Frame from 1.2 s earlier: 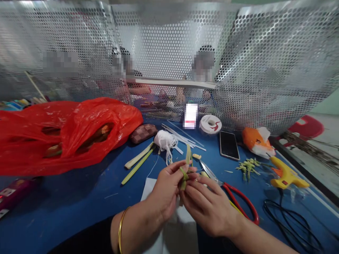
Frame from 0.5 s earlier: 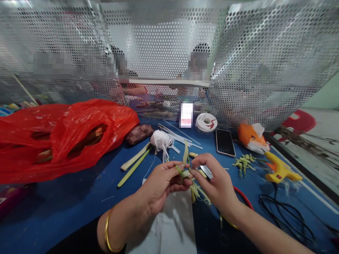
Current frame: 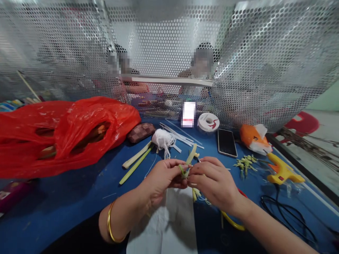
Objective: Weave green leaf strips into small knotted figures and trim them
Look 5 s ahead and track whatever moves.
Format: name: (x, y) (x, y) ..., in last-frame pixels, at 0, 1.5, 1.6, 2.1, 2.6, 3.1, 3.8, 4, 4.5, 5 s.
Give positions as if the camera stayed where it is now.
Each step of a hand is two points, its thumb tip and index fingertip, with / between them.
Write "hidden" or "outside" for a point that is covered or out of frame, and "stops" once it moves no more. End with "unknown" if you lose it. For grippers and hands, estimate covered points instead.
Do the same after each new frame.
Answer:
knotted green leaf strip figure: (186, 171) (193, 170) (193, 168) (192, 166) (192, 169) (193, 178) (200, 188) (201, 189) (184, 161) (184, 161)
left hand: (191, 166)/(191, 168) (202, 176)/(199, 170) (200, 172)/(199, 168) (196, 170)/(197, 165) (194, 172)/(198, 167) (188, 181)/(196, 187) (200, 201)/(192, 202) (205, 202)/(201, 202) (191, 168)/(188, 168) (190, 167)/(184, 163)
right hand: (192, 179)/(190, 182) (195, 169)/(198, 173) (193, 170)/(196, 173) (198, 169)/(195, 169) (199, 164)/(204, 179) (195, 168)/(195, 168) (194, 165)/(196, 170) (194, 163)/(194, 169) (190, 172)/(199, 188) (192, 174)/(204, 188)

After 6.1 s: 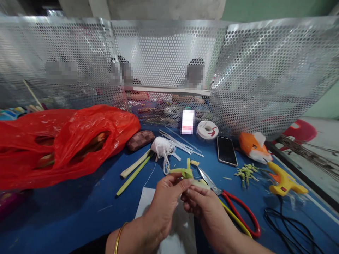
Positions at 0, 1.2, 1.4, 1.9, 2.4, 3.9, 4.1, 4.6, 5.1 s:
knotted green leaf strip figure: (188, 175) (185, 173) (187, 173) (189, 175) (194, 182) (201, 211) (203, 213) (195, 197) (186, 202)
left hand: (193, 180)/(190, 177) (192, 177)/(190, 174) (192, 178)/(189, 174) (192, 177)/(191, 173) (199, 184)/(198, 181) (205, 203)/(200, 212) (210, 218)/(207, 222) (206, 193)/(202, 202) (200, 220)/(194, 206)
right hand: (183, 188)/(181, 192) (186, 196)/(190, 201) (181, 191)/(181, 202) (179, 198)/(184, 216) (202, 162)/(194, 169) (189, 190)/(194, 192) (189, 189)/(194, 193) (201, 168)/(196, 162) (196, 217)/(199, 231)

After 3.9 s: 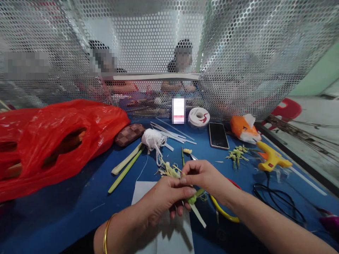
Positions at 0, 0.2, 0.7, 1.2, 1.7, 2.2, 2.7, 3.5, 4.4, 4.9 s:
knotted green leaf strip figure: (192, 198) (194, 200) (186, 186) (176, 193) (181, 193) (181, 193) (181, 193) (189, 229) (198, 245) (191, 222)
left hand: (196, 190)/(192, 199) (201, 204)/(199, 207) (196, 181)/(193, 189) (190, 209)/(185, 195) (188, 200)/(183, 196) (187, 204)/(182, 197) (184, 194)/(182, 197) (195, 224)/(199, 221) (207, 252)/outside (198, 214)/(200, 215)
right hand: (179, 180)/(185, 181) (180, 179)/(184, 182) (190, 157)/(185, 152) (186, 206)/(190, 218) (191, 209)/(198, 223) (190, 208)/(189, 217) (190, 209)/(192, 223) (189, 203)/(196, 211) (186, 206)/(193, 214) (187, 200)/(186, 205)

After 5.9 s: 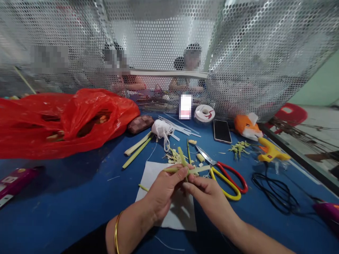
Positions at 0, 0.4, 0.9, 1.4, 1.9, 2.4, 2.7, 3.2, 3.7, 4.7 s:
knotted green leaf strip figure: (186, 169) (189, 170) (187, 169) (187, 172) (187, 177) (187, 174) (185, 166) (184, 167) (188, 171) (190, 176)
left hand: (189, 166)/(192, 167) (196, 174)/(195, 167) (195, 172)/(192, 166) (189, 166)/(193, 169) (196, 177)/(194, 181) (182, 160)/(188, 168) (185, 164)/(186, 163) (192, 170)/(189, 164) (195, 174)/(191, 168) (192, 167)/(195, 172)
right hand: (182, 184)/(188, 197) (188, 181)/(190, 199) (186, 185)/(190, 204) (195, 169)/(197, 184) (195, 174)/(198, 188) (199, 166)/(197, 177) (191, 173)/(195, 184) (184, 184)/(180, 183) (188, 184)/(197, 197) (200, 166)/(202, 174)

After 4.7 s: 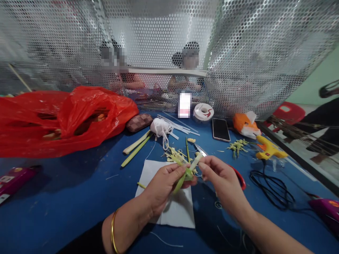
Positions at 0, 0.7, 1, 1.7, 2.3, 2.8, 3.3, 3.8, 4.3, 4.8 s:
knotted green leaf strip figure: (188, 174) (195, 193) (198, 198) (198, 194) (200, 203) (190, 176) (193, 185) (191, 188) (193, 182) (200, 196)
left hand: (190, 164)/(194, 169) (203, 182)/(202, 194) (206, 192)/(206, 205) (205, 182)/(205, 211) (207, 200)/(195, 221) (192, 166)/(199, 175) (196, 176)/(202, 181) (194, 189)/(198, 190) (193, 176)/(201, 181) (205, 190)/(202, 202)
right hand: (198, 164)/(200, 172) (196, 162)/(192, 175) (189, 178)/(195, 184) (193, 170)/(199, 178) (191, 176)/(197, 184) (199, 172)/(194, 165) (192, 172)/(192, 177) (194, 173)/(197, 187) (201, 162)/(197, 173) (192, 176)/(196, 182)

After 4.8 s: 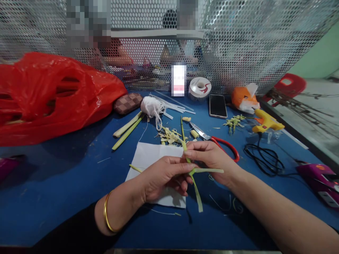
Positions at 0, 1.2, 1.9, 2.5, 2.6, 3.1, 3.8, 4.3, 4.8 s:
knotted green leaf strip figure: (192, 171) (179, 144) (177, 146) (176, 144) (176, 142) (177, 150) (180, 155) (184, 159) (189, 154)
left hand: (197, 165)/(194, 176) (186, 149)/(184, 137) (184, 149)/(184, 139) (183, 147)/(181, 138) (181, 144)/(181, 138) (188, 153)/(187, 150) (188, 161)/(188, 162) (192, 166)/(194, 170) (180, 154)/(189, 161)
right hand: (183, 153)/(188, 158) (173, 158)/(178, 166) (176, 164)/(187, 173) (176, 163)/(185, 172) (177, 157)/(182, 166) (187, 146)/(191, 163) (189, 152)/(192, 167) (186, 152)/(188, 166) (195, 140)/(195, 148)

